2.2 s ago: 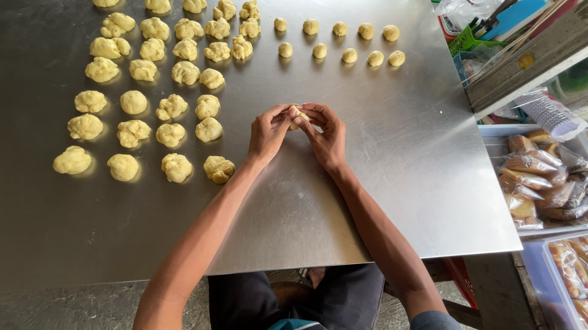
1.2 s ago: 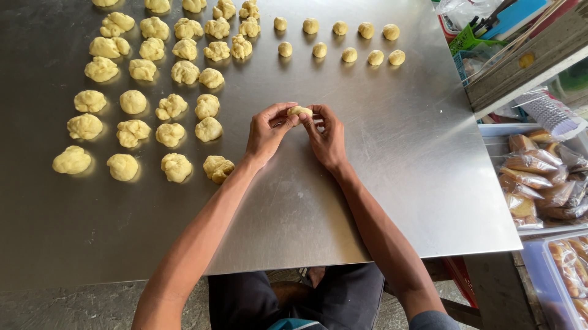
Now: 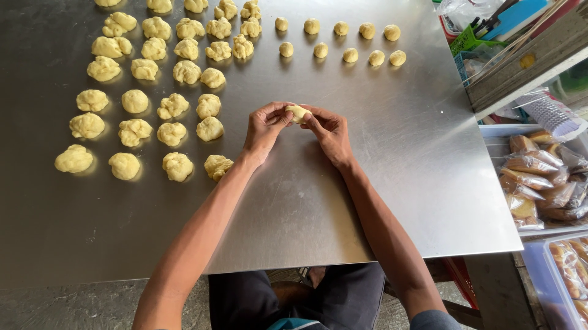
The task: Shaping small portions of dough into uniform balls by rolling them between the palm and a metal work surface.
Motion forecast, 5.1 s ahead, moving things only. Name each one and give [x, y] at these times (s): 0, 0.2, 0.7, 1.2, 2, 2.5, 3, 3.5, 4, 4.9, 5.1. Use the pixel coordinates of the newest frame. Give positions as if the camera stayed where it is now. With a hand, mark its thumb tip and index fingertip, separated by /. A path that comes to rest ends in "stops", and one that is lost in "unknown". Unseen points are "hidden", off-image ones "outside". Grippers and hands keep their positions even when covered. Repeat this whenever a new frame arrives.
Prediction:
left hand: [294, 110]/[294, 103] [296, 112]/[296, 103] [304, 117]/[297, 106] [297, 108]/[296, 102] [294, 109]/[285, 96] [292, 109]/[289, 100] [304, 118]/[298, 105] [291, 105]/[300, 105] [293, 103]/[296, 109] [297, 112]/[300, 108] [298, 113]/[298, 107]
right hand: [300, 112]/[297, 108] [310, 108]/[312, 102] [295, 116]/[298, 112] [291, 121]/[295, 106] [302, 116]/[299, 113] [293, 127]/[300, 100] [302, 115]/[299, 115] [297, 118]/[299, 104] [293, 128]/[309, 92] [311, 111]/[309, 107] [293, 123]/[299, 109]

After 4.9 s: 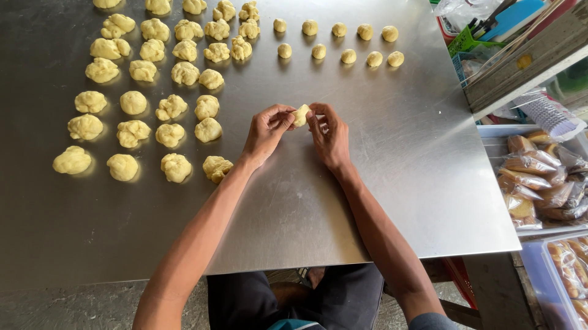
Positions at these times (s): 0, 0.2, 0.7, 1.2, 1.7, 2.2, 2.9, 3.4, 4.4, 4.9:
left hand: [296, 113]/[298, 109] [297, 115]/[296, 108] [301, 118]/[298, 105] [294, 113]/[288, 101] [299, 115]/[292, 106] [305, 122]/[300, 108] [298, 119]/[299, 112] [298, 120]/[296, 113] [304, 122]/[297, 110] [299, 121]/[293, 109]
right hand: [309, 112]/[308, 108] [292, 124]/[297, 110] [298, 120]/[297, 121] [295, 122]/[299, 112] [300, 123]/[302, 113] [302, 119]/[303, 115] [303, 117]/[303, 116] [297, 123]/[301, 109] [301, 123]/[303, 113] [301, 124]/[304, 118]

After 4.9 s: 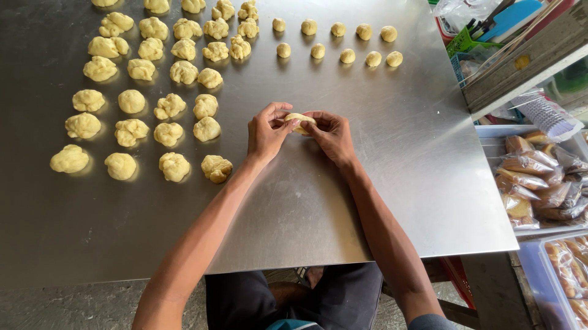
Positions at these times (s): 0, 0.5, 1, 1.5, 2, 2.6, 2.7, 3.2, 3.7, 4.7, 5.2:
left hand: [298, 119]/[291, 108] [297, 118]/[288, 106] [302, 120]/[297, 111] [296, 118]/[291, 111] [301, 127]/[300, 110] [295, 113]/[294, 117] [297, 114]/[295, 110] [297, 115]/[298, 113] [302, 128]/[298, 126] [286, 124]/[298, 108] [277, 115]/[284, 103]
right hand: [299, 123]/[302, 117] [293, 126]/[296, 118] [303, 120]/[302, 113] [293, 135]/[298, 118] [302, 121]/[304, 118] [300, 126]/[304, 109] [301, 124]/[304, 113] [305, 117]/[302, 114] [312, 114]/[311, 114] [300, 130]/[303, 110] [282, 124]/[292, 98]

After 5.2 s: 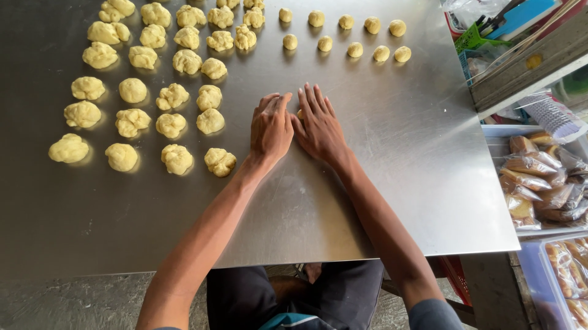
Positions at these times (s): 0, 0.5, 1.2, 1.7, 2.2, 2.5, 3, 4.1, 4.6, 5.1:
small yellow dough portion: [307, 115] [308, 123] [310, 134] [312, 136] [314, 137] hidden hidden hidden [324, 145] [322, 146]
left hand: [284, 109]/[292, 97] [278, 106]/[285, 95] [278, 107]/[288, 100] [277, 107]/[286, 100] [278, 107]/[287, 100] [266, 100]/[277, 90] [244, 97]/[254, 79] [248, 98]/[260, 84] [252, 100]/[264, 86] [253, 102]/[266, 91]
right hand: [289, 119]/[300, 92] [284, 111]/[292, 89] [291, 154]/[304, 122] [286, 109]/[297, 90] [324, 125]/[329, 110] [298, 96]/[312, 87] [269, 157]/[272, 132] [303, 103]/[312, 85] [312, 146]/[320, 122] [277, 130]/[277, 107]

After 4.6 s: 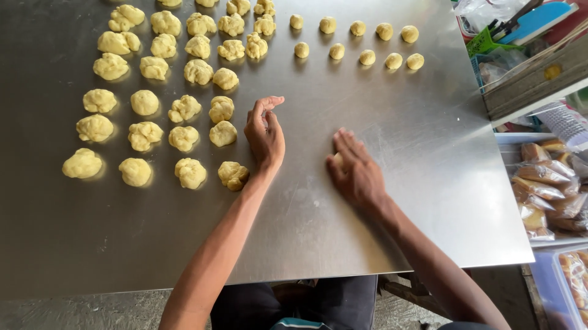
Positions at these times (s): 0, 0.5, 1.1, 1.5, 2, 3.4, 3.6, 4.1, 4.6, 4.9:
right hand: [328, 160]/[335, 135] [293, 145]/[293, 122] [284, 123]/[289, 100] [326, 161]/[333, 136] [285, 161]/[280, 138] [308, 172]/[300, 148] [320, 156]/[322, 132] [305, 172]/[297, 150] [289, 137]/[293, 114] [323, 167]/[326, 143]

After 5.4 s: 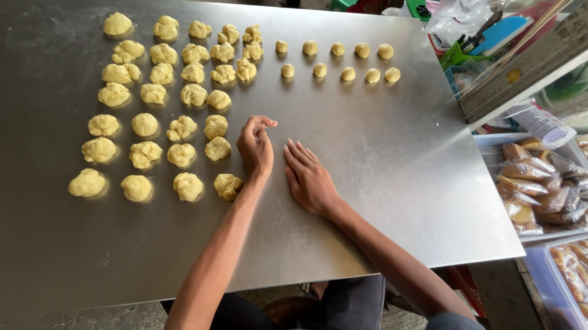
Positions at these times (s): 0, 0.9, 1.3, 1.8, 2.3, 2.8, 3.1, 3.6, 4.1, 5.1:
left hand: [260, 132]/[272, 126] [258, 131]/[272, 125] [259, 132]/[272, 126] [259, 131]/[272, 125] [258, 132]/[271, 126] [253, 124]/[260, 111] [293, 130]/[284, 115] [296, 170]/[290, 153] [317, 148]/[314, 127] [302, 151]/[299, 131]
right hand: [287, 169]/[283, 148] [305, 181]/[305, 160] [274, 154]/[272, 136] [287, 144]/[293, 126] [295, 174]/[293, 154] [278, 113]/[270, 94] [328, 115]/[324, 106] [333, 114]/[328, 110] stops

